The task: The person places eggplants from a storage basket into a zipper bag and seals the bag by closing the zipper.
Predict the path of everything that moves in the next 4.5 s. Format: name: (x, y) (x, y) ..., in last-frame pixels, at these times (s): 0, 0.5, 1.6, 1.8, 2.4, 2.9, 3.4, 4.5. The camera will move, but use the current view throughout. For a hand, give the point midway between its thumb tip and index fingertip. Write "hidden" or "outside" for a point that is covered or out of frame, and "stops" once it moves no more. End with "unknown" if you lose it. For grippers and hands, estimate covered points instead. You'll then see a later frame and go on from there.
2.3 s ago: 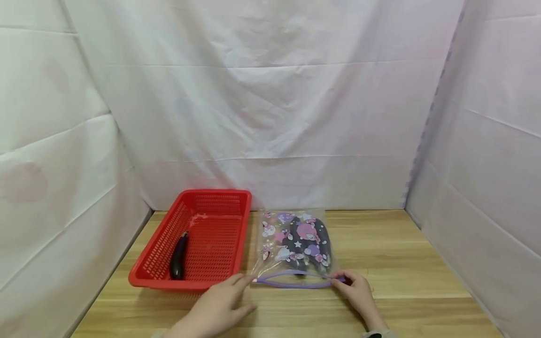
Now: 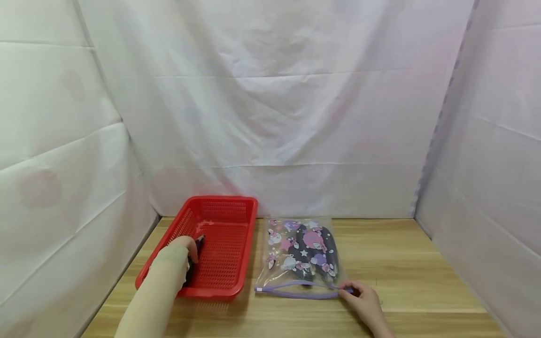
dark purple eggplant: (193, 261) hidden (199, 246) (199, 245) (202, 244) (206, 242) (215, 240) (240, 246)

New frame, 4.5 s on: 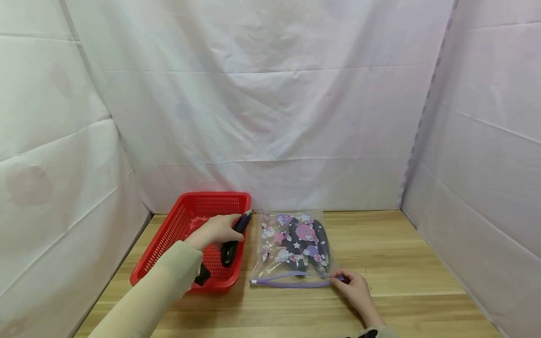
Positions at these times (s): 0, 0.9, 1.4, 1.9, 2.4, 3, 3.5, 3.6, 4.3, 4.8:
dark purple eggplant: (234, 239) (256, 249) (266, 256) (273, 264) (278, 279) (277, 304) (275, 306) (274, 305) (272, 300) (274, 295)
left hand: (243, 229) (266, 237) (277, 245) (284, 253) (291, 270) (291, 296) (287, 300) (286, 299) (280, 290) (280, 290)

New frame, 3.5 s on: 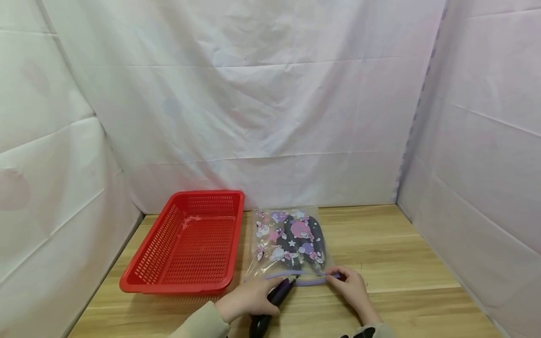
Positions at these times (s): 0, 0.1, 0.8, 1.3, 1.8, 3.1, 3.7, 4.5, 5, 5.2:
dark purple eggplant: (270, 306) (269, 306) (267, 300) (270, 295) (271, 295) (276, 293) (275, 282) (279, 275) (278, 268) (277, 265)
left hand: (282, 300) (282, 298) (275, 289) (275, 289) (273, 297) (280, 315) (277, 299) (285, 293) (283, 286) (281, 284)

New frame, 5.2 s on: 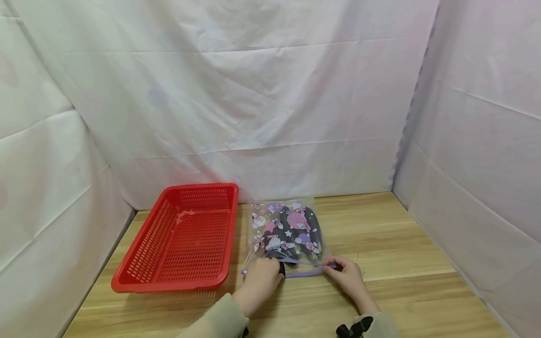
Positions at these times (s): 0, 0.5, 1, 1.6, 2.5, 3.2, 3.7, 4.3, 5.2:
dark purple eggplant: (274, 257) (270, 245) stops
left hand: (278, 276) (272, 267) (269, 260) (263, 270) (258, 269) (248, 278) (246, 274) stops
right hand: (325, 269) (324, 269) (324, 269) (325, 268) (330, 268) (331, 266) (267, 282) (252, 275) (251, 274)

